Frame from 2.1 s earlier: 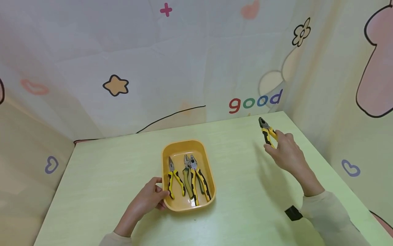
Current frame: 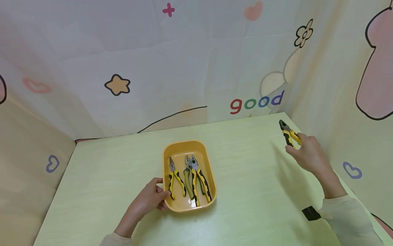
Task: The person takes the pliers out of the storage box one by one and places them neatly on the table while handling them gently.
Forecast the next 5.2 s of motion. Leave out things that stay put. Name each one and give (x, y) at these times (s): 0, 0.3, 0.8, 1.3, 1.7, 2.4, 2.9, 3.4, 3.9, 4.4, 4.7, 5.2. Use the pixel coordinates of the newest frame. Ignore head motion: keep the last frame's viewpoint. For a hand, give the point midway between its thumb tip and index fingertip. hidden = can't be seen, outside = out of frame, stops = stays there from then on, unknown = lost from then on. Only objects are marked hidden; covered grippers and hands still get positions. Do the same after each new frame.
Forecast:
yellow and black combination pliers: (292, 137) (294, 136) (297, 134) (300, 131) (302, 130) (302, 134) (301, 138) (299, 143) (296, 147) (294, 151) (293, 153) (292, 155)
right hand: (287, 139) (291, 139) (293, 137) (296, 134) (298, 132) (299, 135) (297, 139) (295, 143) (293, 147) (291, 151) stops

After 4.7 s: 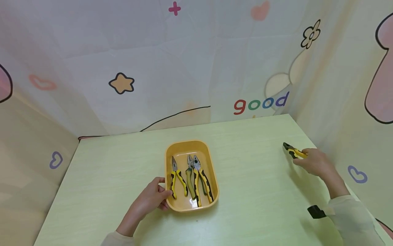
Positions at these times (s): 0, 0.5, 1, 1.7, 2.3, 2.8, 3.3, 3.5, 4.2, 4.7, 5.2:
right hand: (294, 155) (294, 157) (295, 158) (295, 161) (295, 162) (294, 162) (293, 163) (293, 164) (297, 161) (295, 161) (292, 158)

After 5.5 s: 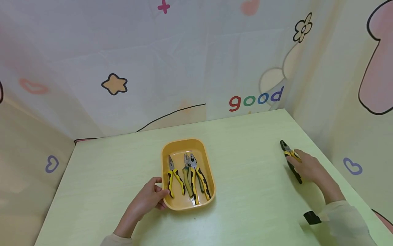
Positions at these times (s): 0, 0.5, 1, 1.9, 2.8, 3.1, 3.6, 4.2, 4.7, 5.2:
right hand: (287, 151) (288, 147) (290, 142) (297, 124) (302, 108) (303, 104) (302, 102) (292, 104) (279, 108) unknown

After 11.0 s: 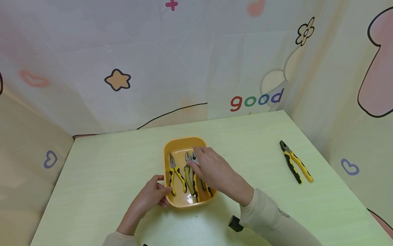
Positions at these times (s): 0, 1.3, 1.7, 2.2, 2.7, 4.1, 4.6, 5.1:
right hand: (194, 155) (197, 167) (198, 169) (197, 171) (198, 176) stops

